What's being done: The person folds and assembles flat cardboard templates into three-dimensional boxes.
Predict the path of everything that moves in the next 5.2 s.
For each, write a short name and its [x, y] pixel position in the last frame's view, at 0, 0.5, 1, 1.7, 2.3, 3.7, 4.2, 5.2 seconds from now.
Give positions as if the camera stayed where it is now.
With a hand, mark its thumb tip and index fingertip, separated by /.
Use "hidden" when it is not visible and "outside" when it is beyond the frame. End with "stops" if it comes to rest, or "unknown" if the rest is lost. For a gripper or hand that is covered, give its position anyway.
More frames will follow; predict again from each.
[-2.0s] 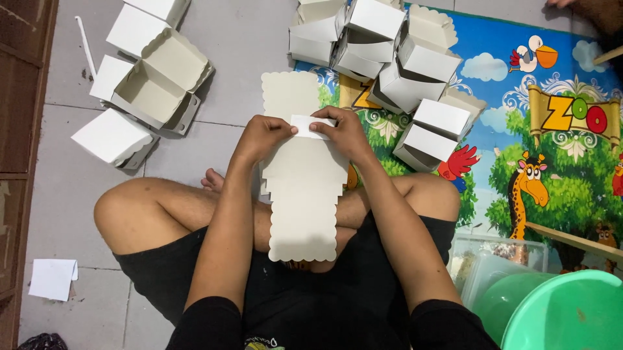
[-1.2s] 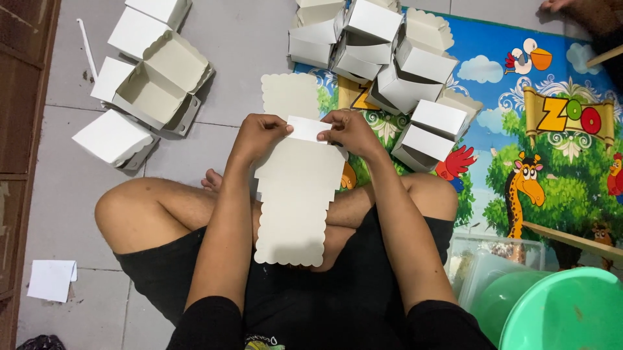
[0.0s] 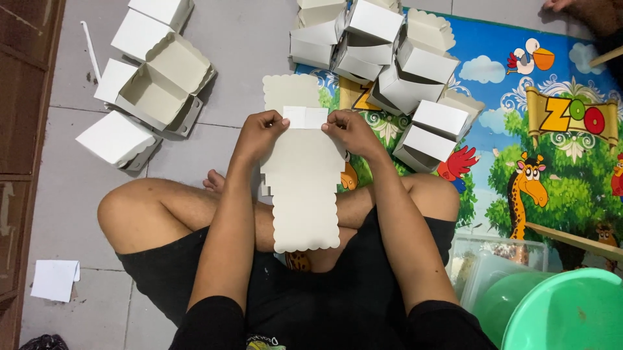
white scalloped cardboard box template: [304, 181] [310, 184] [313, 168] [311, 168] [312, 168] [316, 166] [318, 168] [317, 161]
left hand: [287, 123]/[285, 130] [288, 116]/[289, 122] [274, 107]/[290, 124] [289, 129]/[297, 138] [303, 124]/[303, 133] [293, 122]/[297, 127] [289, 116]/[295, 124] [296, 136]/[299, 137]
right hand: [326, 126]/[327, 129] [323, 122]/[327, 130] [337, 104]/[345, 120] [334, 106]/[339, 120] [336, 106]/[339, 120] [309, 129]/[313, 132] [308, 132]/[311, 134] [318, 127]/[319, 129]

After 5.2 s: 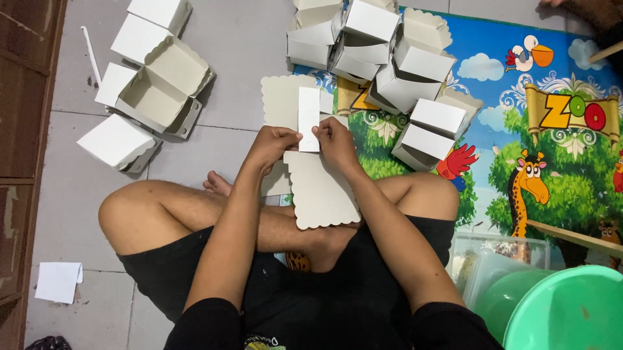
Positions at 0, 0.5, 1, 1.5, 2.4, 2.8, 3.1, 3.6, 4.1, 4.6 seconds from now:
white scalloped cardboard box template: [317, 162] [311, 161] [301, 154] [315, 164] [318, 168] [306, 162] [298, 154] [292, 155] [297, 150] [300, 148]
left hand: [296, 137]/[299, 139] [294, 144]/[297, 145] [287, 137]/[290, 138] [282, 121]/[287, 129] [227, 101]/[266, 121] [258, 131]/[261, 142] [264, 126]/[269, 131] [271, 138]/[274, 137] [286, 137]/[285, 127] [293, 135]/[297, 139]
right hand: [317, 128]/[318, 130] [311, 136]/[317, 128] [314, 130]/[326, 121] [329, 124]/[331, 115] [323, 141]/[321, 135] [298, 127]/[294, 121] [298, 135]/[291, 131] [292, 153]/[289, 145] [304, 137]/[309, 139] [307, 135]/[306, 137]

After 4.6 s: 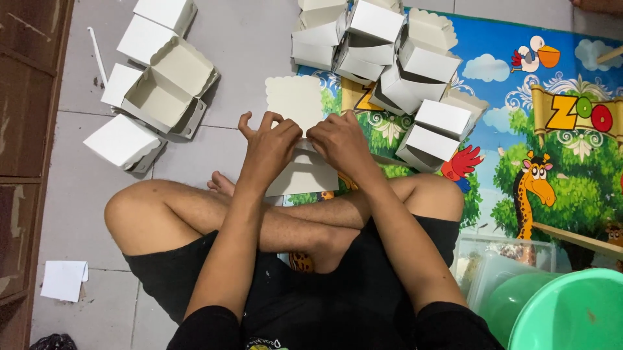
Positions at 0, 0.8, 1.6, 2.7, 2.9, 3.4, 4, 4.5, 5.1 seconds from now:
white scalloped cardboard box template: [304, 150] [308, 150] [309, 149] [313, 144] [315, 146] [307, 109] [312, 119] [302, 132] [302, 129]
left hand: [297, 136]/[301, 140] [294, 134]/[299, 142] [298, 150]/[305, 153] [306, 142]/[308, 141] [308, 145]/[311, 146] [286, 119]/[291, 117] [301, 126]/[305, 119] [288, 125]/[292, 124] [291, 123]/[294, 123]
right hand: [311, 136]/[310, 138] [320, 142]/[322, 142] [316, 136]/[316, 139] [321, 132]/[320, 133] [321, 136]/[326, 138] [319, 119]/[319, 117] [313, 126]/[316, 129] [304, 140]/[306, 141] [307, 135]/[310, 137]

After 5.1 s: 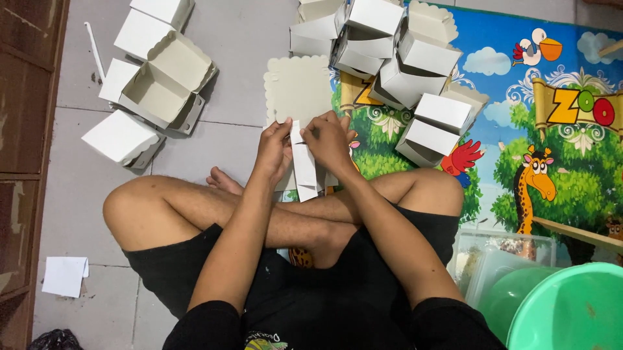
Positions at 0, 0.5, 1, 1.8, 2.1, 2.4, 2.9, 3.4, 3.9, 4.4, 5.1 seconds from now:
white scalloped cardboard box template: [300, 126] [302, 125] [311, 126] [299, 128] [297, 125] [301, 126] [301, 127] [301, 127] [297, 123] [313, 136] [305, 164]
left hand: [289, 121]/[292, 121] [290, 125]/[292, 122] [297, 134]/[301, 127] [290, 137]/[289, 131] [286, 135]/[285, 129] [291, 137]/[292, 130] [284, 125]/[290, 132] [287, 123]/[292, 129] [281, 116]/[287, 117] [259, 107]/[297, 122] [283, 119]/[290, 130]
right hand: [304, 133]/[308, 135] [305, 132]/[309, 135] [311, 130]/[344, 92] [323, 127]/[328, 122] [323, 116]/[322, 119] [321, 130]/[323, 128] [318, 136]/[325, 132] [314, 120]/[322, 127] [316, 119]/[318, 127] [330, 112]/[327, 109] [327, 125]/[328, 135]

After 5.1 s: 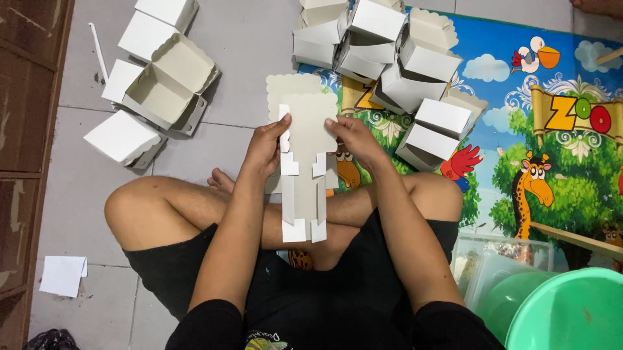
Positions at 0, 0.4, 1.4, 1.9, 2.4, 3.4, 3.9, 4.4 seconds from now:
white scalloped cardboard box template: [306, 163] [306, 166] [314, 163] [311, 163] [335, 177] [309, 149] [311, 155] [320, 155]
left hand: [285, 117]/[291, 129] [270, 107]/[281, 126] [284, 114]/[289, 123] [279, 114]/[283, 127] [245, 105]/[299, 127] [269, 122]/[278, 124] [279, 123]/[285, 131] [291, 131]/[294, 129]
right hand: [328, 124]/[329, 134] [326, 123]/[327, 139] [335, 112]/[328, 129] [330, 113]/[326, 132] [321, 117]/[326, 122] [308, 118]/[302, 115] [300, 133]/[299, 138] [316, 138]/[316, 136]

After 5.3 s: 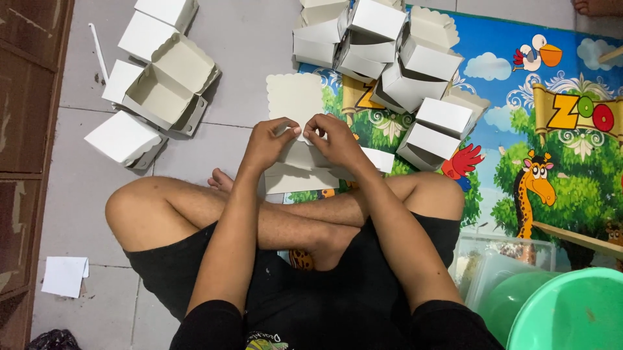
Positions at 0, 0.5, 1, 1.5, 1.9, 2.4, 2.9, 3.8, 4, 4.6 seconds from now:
white scalloped cardboard box template: [321, 157] [322, 155] [322, 152] [316, 153] [313, 158] [306, 125] [328, 112] [312, 115] [286, 145] [307, 176]
left hand: [297, 133]/[299, 132] [288, 128]/[288, 127] [285, 129]/[285, 126] [292, 131]/[297, 131] [287, 121]/[292, 134] [254, 114]/[264, 116] [289, 128]/[297, 117] [271, 119]/[270, 108] [234, 101]/[236, 94] [275, 123]/[272, 103]
right hand: [307, 135]/[310, 135] [313, 136]/[316, 134] [317, 132]/[321, 131] [303, 123]/[304, 122] [292, 129]/[292, 129] [291, 148]/[294, 126] [294, 141]/[299, 132] [292, 133]/[315, 105] [306, 131]/[311, 106] [332, 140]/[331, 131]

